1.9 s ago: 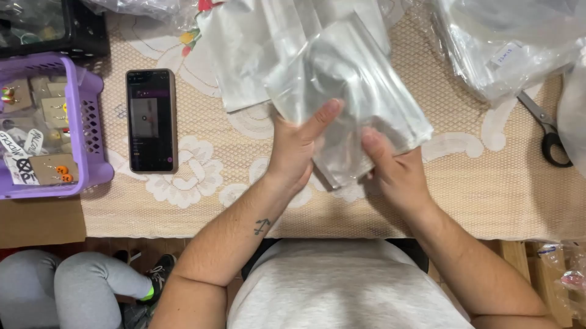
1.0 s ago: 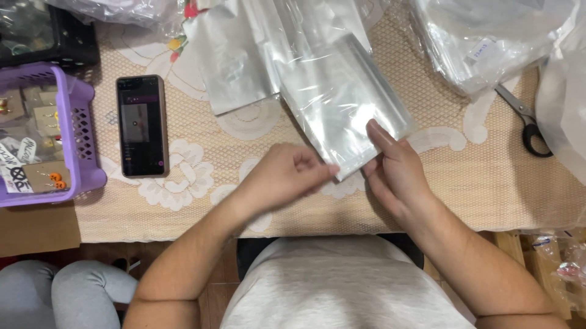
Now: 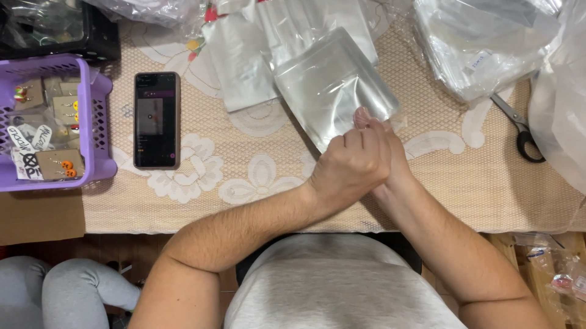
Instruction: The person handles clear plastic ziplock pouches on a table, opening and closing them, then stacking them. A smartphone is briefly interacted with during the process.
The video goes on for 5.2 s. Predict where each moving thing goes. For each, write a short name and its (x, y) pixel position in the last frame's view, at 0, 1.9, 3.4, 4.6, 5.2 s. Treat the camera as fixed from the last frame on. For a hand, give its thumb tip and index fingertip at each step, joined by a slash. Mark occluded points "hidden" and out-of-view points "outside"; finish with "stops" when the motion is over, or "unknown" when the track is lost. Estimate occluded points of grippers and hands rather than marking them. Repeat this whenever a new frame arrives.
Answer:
packet of clear plastic pouches: (336, 91) (319, 71) (349, 107) (346, 115) (341, 127)
left hand: (375, 143)/(371, 127) (277, 82)/(296, 71) (328, 126)/(327, 104) (334, 118)/(336, 90) (320, 142)/(324, 83)
right hand: (362, 118)/(359, 124) outside (363, 117)/(373, 106) (404, 128)/(539, 22) (374, 40)/(379, 49)

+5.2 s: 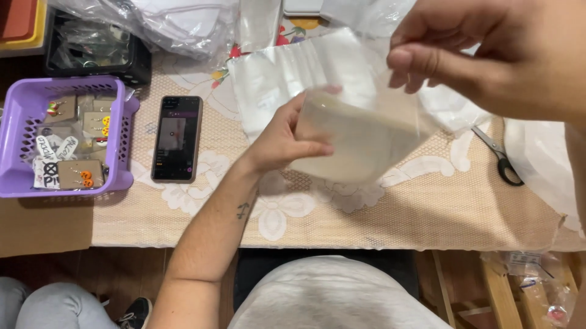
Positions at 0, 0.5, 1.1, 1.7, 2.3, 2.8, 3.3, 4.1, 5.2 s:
packet of clear plastic pouches: (357, 137) (362, 105) (351, 126) (360, 141) (359, 142) (358, 148) (354, 144) (353, 153) (348, 159)
left hand: (335, 154)/(338, 105) (310, 124)/(335, 101) (319, 119)/(327, 106) (326, 128)/(331, 120) (328, 131)/(337, 114) (334, 135)/(342, 123) (327, 131)/(333, 121) (332, 124)/(336, 107) (333, 123)/(329, 110)

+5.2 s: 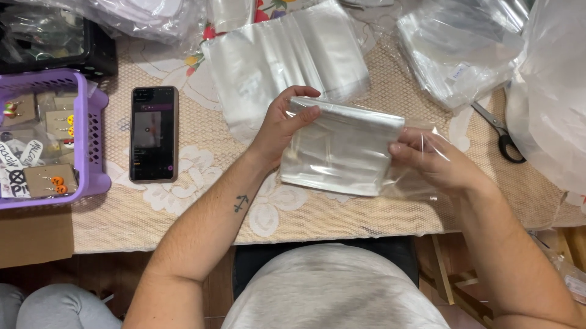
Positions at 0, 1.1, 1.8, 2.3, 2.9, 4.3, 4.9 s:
packet of clear plastic pouches: (341, 146) (357, 153) (361, 154) (357, 155) (380, 157) (361, 127) (382, 124)
left hand: (321, 109)/(317, 94) (357, 158)/(356, 149) (355, 170)/(361, 148) (353, 175)/(364, 161) (356, 174)/(357, 168) (339, 142)/(346, 120) (316, 118)/(329, 58)
right hand: (390, 148)/(383, 151) (353, 148)/(374, 161) (352, 164)/(363, 166) (332, 166)/(354, 168) (428, 141)/(455, 165) (428, 127)/(412, 75) (453, 95)/(443, 90)

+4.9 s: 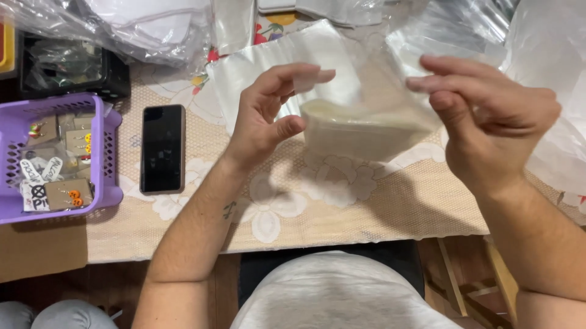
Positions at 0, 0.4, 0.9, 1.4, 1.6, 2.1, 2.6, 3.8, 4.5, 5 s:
packet of clear plastic pouches: (366, 128) (375, 137) (373, 126) (370, 133) (368, 133) (368, 129) (369, 127) (359, 115) (207, 140) (159, 137)
black smartphone: (163, 149) (163, 149) (163, 149) (163, 149) (163, 149) (163, 149) (163, 149) (162, 146) (122, 138) (139, 142)
left hand: (305, 124)/(316, 73) (327, 118)/(331, 74) (328, 92)/(341, 91) (323, 92)/(317, 70) (319, 96)/(301, 53) (336, 144)/(333, 107) (332, 134)/(325, 131) (191, 140)/(126, 116) (150, 146)/(66, 112) (167, 144)/(98, 125)
right hand: (427, 100)/(419, 96) (448, 100)/(435, 98) (452, 103)/(443, 93) (442, 112)/(450, 106) (415, 139)/(426, 111) (402, 141)/(416, 118) (396, 143)/(410, 120) (378, 119)/(386, 127) (218, 135)/(229, 131) (158, 136)/(179, 130)

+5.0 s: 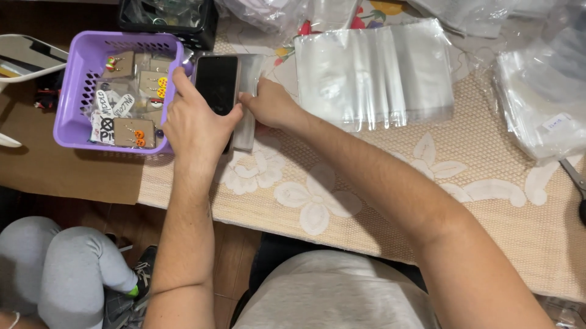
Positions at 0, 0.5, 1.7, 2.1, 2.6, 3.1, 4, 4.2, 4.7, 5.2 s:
black smartphone: (214, 101) (222, 97) (227, 100) stops
fanned stack of clear plastic pouches: (375, 76) (375, 76) (376, 72) (377, 76) (380, 87) stops
left hand: (239, 110)/(183, 73) (258, 106)/(188, 64) (425, 22)/(392, 13) (422, 28)/(388, 30) (429, 46)/(396, 42) (243, 93)/(204, 66) (258, 140)/(206, 105) (255, 146)/(214, 116) (259, 94)/(229, 65) (236, 156)/(204, 113)
right hand: (233, 99)/(250, 98) (278, 143)/(283, 104) (405, 121)/(432, 88) (400, 123)/(428, 89) (394, 137)/(414, 100) (390, 132)/(412, 101) stops

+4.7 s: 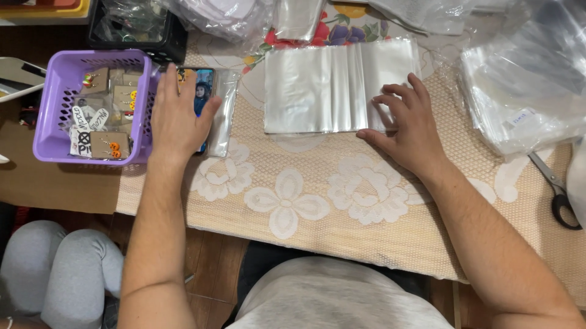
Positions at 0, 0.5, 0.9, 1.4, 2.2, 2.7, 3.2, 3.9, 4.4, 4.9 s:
left hand: (219, 102)/(194, 75) (198, 163)/(169, 123) (200, 154)/(178, 125) (215, 132)/(182, 105) (222, 154)/(190, 127) (218, 127)/(196, 99) (187, 48)/(190, 57) (188, 48)/(191, 68) (342, 120)/(324, 118) (386, 72)/(365, 62)

